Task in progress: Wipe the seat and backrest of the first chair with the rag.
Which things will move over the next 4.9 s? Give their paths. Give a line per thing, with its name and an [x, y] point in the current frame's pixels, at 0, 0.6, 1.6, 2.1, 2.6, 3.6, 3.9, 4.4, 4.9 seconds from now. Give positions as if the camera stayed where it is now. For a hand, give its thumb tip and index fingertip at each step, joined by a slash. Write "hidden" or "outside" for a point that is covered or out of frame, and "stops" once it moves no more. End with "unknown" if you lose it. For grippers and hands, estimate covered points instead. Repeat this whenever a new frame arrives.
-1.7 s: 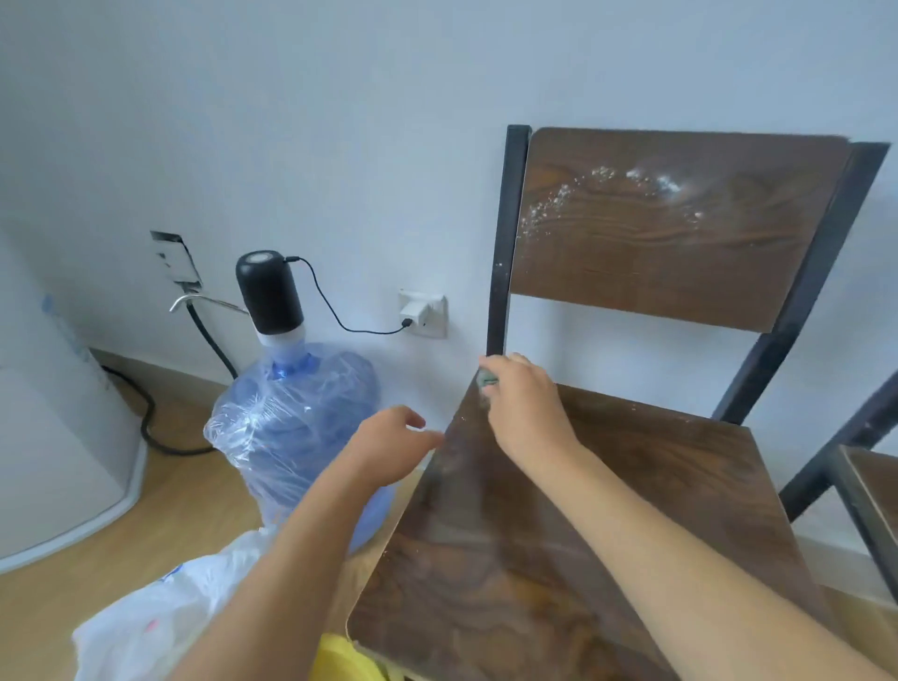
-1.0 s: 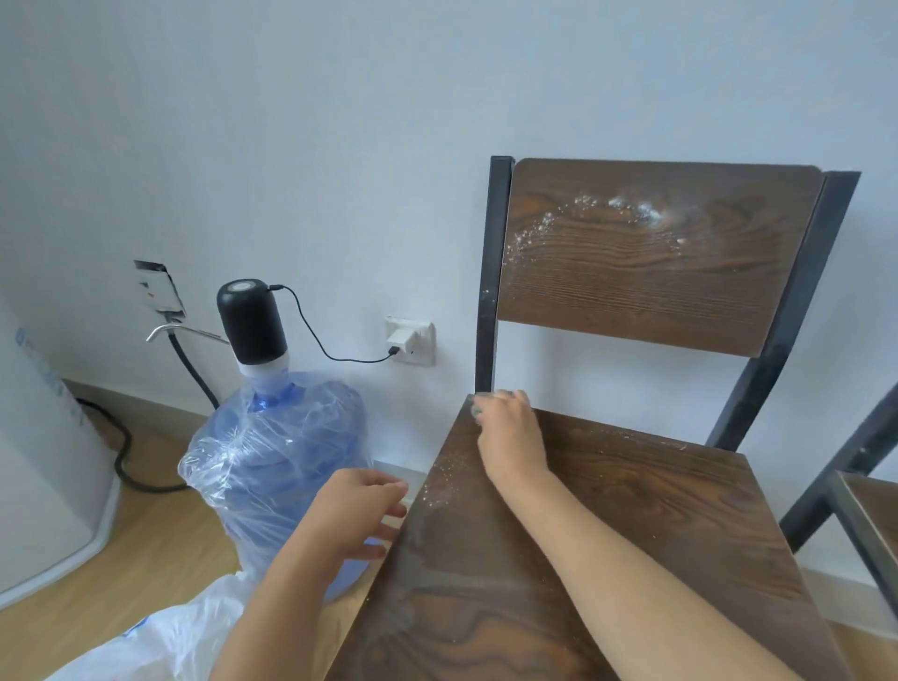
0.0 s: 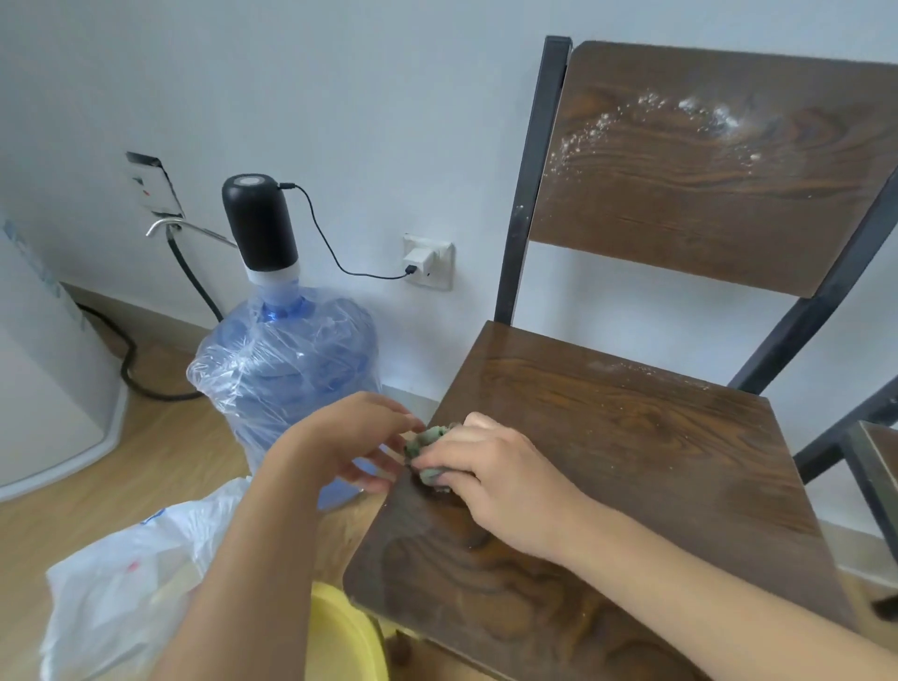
green rag: [428, 455] [387, 516] [673, 381] [631, 366] [764, 387] outside [759, 453] outside [626, 561]
left hand: [413, 417]/[422, 433] [417, 428]/[404, 473] [493, 415]/[467, 383] [520, 403]/[507, 370] [605, 438]/[602, 394] [671, 579]/[680, 509] [678, 619]/[681, 556] [653, 654]/[664, 627] [595, 607]/[598, 540]
right hand: [443, 470]/[417, 458] [399, 519]/[380, 525] [676, 388]/[664, 375] [643, 376]/[625, 363] [774, 401]/[762, 378] outside [764, 473]/[736, 448] outside [632, 598]/[601, 582]

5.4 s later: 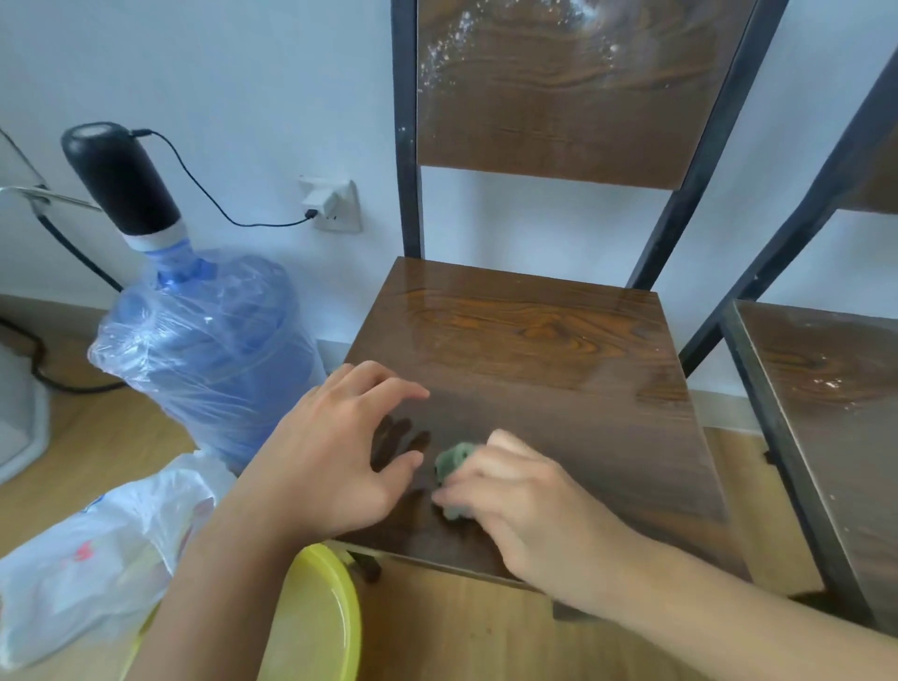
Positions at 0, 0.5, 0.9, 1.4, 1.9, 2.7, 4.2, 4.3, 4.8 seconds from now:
green rag: [455, 475] [454, 437] [575, 378] [639, 465] [574, 476] [347, 542] [710, 307] [666, 316] [632, 319]
left hand: [423, 455]/[428, 394] [423, 446]/[438, 414] [430, 446]/[450, 429] [511, 467]/[520, 455] [463, 454]/[490, 446] [314, 433]/[346, 426] [482, 355]/[486, 345] [501, 349]/[506, 338] [518, 345]/[520, 339]
right hand: [468, 504]/[437, 502] [467, 458]/[437, 454] [574, 378]/[549, 363] [660, 476]/[625, 463] [594, 483]/[567, 470] [365, 560]/[334, 571] [707, 311]/[692, 301] [665, 316]/[649, 310] [632, 325]/[611, 320]

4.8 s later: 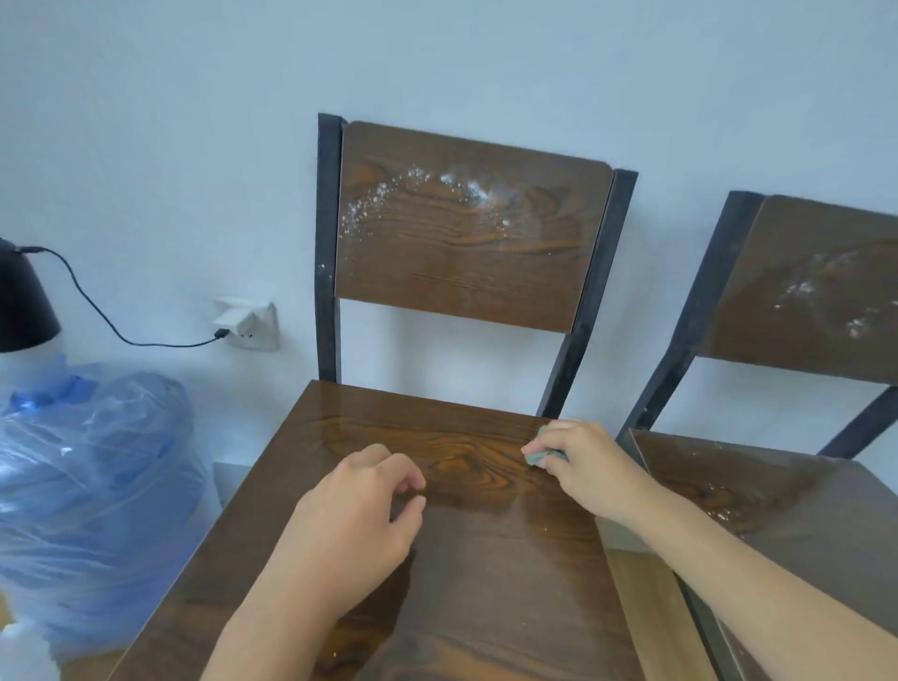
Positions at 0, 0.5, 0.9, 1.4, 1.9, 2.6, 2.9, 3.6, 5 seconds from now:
green rag: [540, 451] [528, 199] [460, 244] [426, 255] [394, 265] [393, 142] [371, 189] [324, 289] [572, 211]
left hand: [423, 487]/[427, 479] [305, 155]/[277, 168] [314, 183]/[347, 213] [316, 184]/[350, 212] [314, 178]/[348, 210] [317, 186]/[354, 213] [320, 190]/[358, 220] [323, 199]/[363, 229] [317, 195]/[346, 227]
right hand: [541, 457]/[521, 451] [538, 204]/[532, 197] [484, 231]/[464, 241] [431, 314]/[435, 333] [417, 252]/[412, 265] [423, 134]/[402, 127] [363, 252]/[357, 272] [345, 287]/[343, 308] [597, 207]/[581, 213]

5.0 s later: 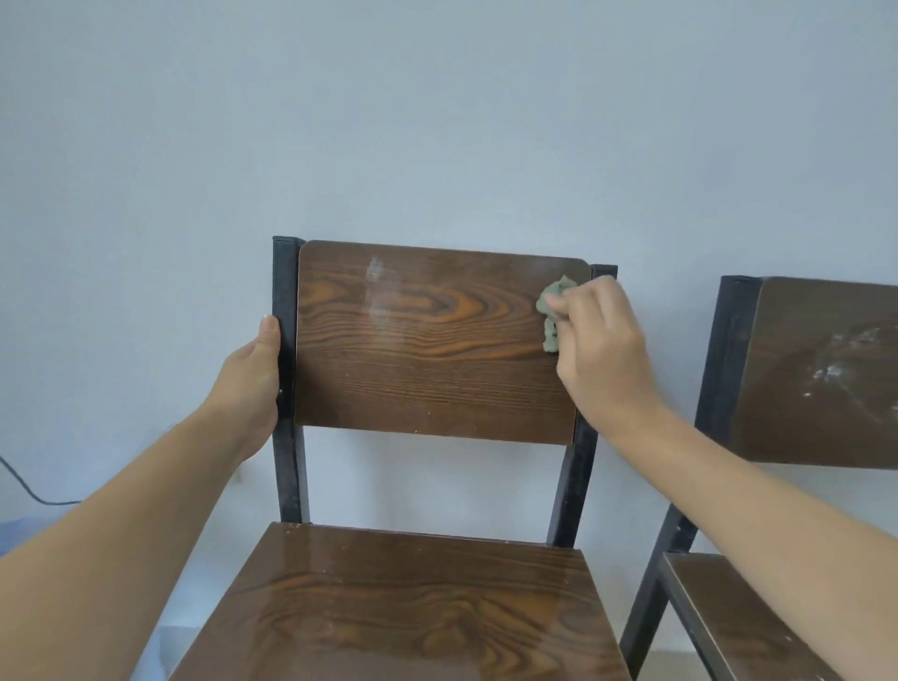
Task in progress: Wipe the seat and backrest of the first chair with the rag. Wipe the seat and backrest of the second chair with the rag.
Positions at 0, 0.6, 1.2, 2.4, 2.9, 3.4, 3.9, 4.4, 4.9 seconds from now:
green rag: [553, 310] [636, 454] [717, 596] [739, 612] outside outside outside outside outside
left hand: [273, 314]/[308, 343] [278, 330]/[297, 350] [679, 534]/[653, 582] [668, 553]/[655, 540] [711, 614]/[695, 585] [691, 640]/[705, 620] [716, 648]/[693, 619] [706, 633]/[679, 619] outside/[729, 662]
right hand: [580, 304]/[563, 311] [493, 515]/[465, 511] [721, 575]/[704, 558] [755, 627]/[742, 607] outside outside outside outside outside

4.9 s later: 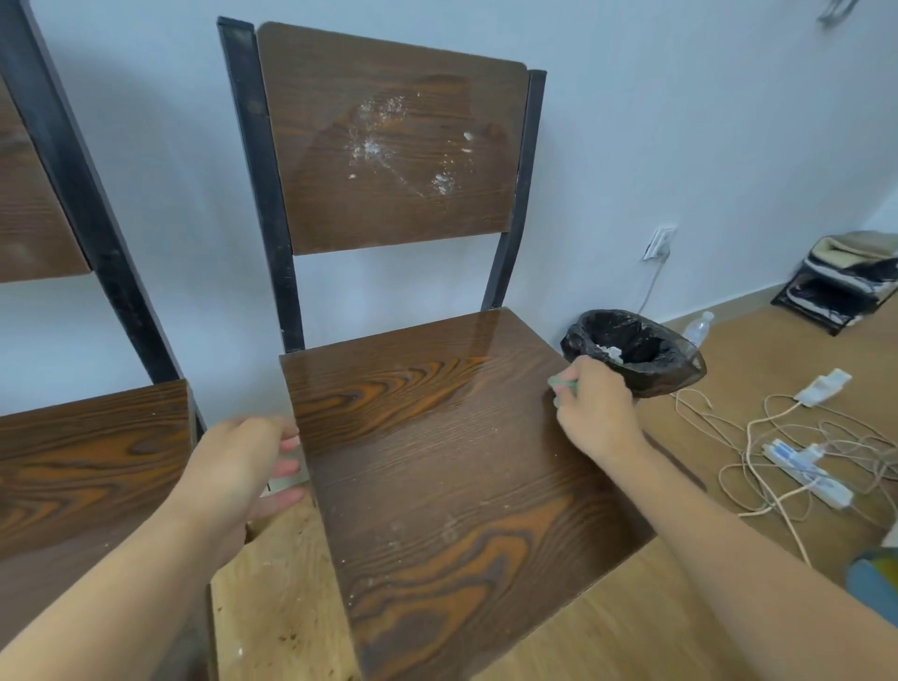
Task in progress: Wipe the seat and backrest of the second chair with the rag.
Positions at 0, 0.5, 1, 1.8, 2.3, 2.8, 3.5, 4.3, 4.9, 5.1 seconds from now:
green rag: [561, 383] [335, 513] [608, 422] [503, 499] [643, 479] outside [289, 567] [358, 142] [301, 68] [324, 24]
left hand: [295, 431]/[290, 423] [283, 441]/[283, 439] [299, 451]/[299, 447] [310, 506]/[318, 503] [307, 526]/[321, 519] [263, 541]/[280, 520] [257, 437]/[259, 430] [253, 119]/[270, 137] [259, 113]/[267, 129] [255, 99]/[264, 128]
right hand: [559, 386]/[558, 387] [367, 529]/[347, 519] [607, 426]/[606, 425] [509, 502]/[511, 498] [636, 474]/[637, 475] outside [296, 552]/[274, 543] [371, 137]/[366, 141] [319, 74]/[310, 66] [343, 27]/[333, 19]

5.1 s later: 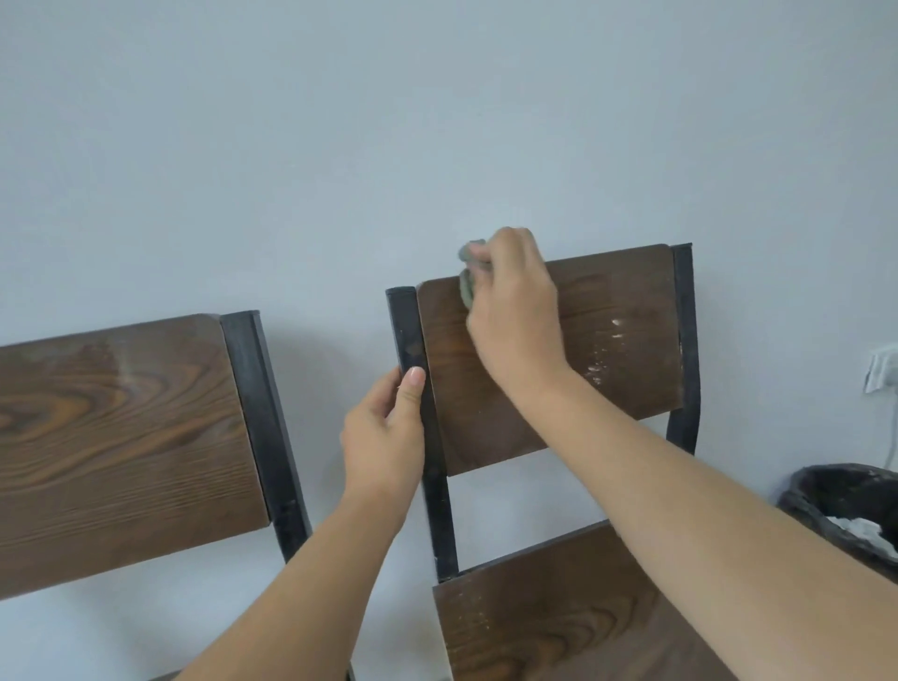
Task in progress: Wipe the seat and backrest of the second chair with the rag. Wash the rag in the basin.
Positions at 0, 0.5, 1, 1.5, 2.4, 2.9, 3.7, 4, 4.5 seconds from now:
green rag: [470, 272] [541, 393] [587, 397] [654, 384] [456, 438] [535, 426] [458, 496] [354, 590] hidden
left hand: [416, 355]/[418, 360] [411, 367]/[425, 364] [411, 372]/[431, 369] [411, 370]/[427, 366] [413, 369]/[429, 370] [416, 367]/[432, 373] [395, 484]/[390, 533] [290, 550]/[299, 585] unknown
right hand: [486, 270]/[478, 267] [554, 378]/[551, 389] [602, 397]/[586, 405] [665, 365]/[663, 374] [478, 438]/[468, 445] [539, 426]/[533, 420] [461, 479]/[459, 475] [344, 541]/[344, 534] unknown

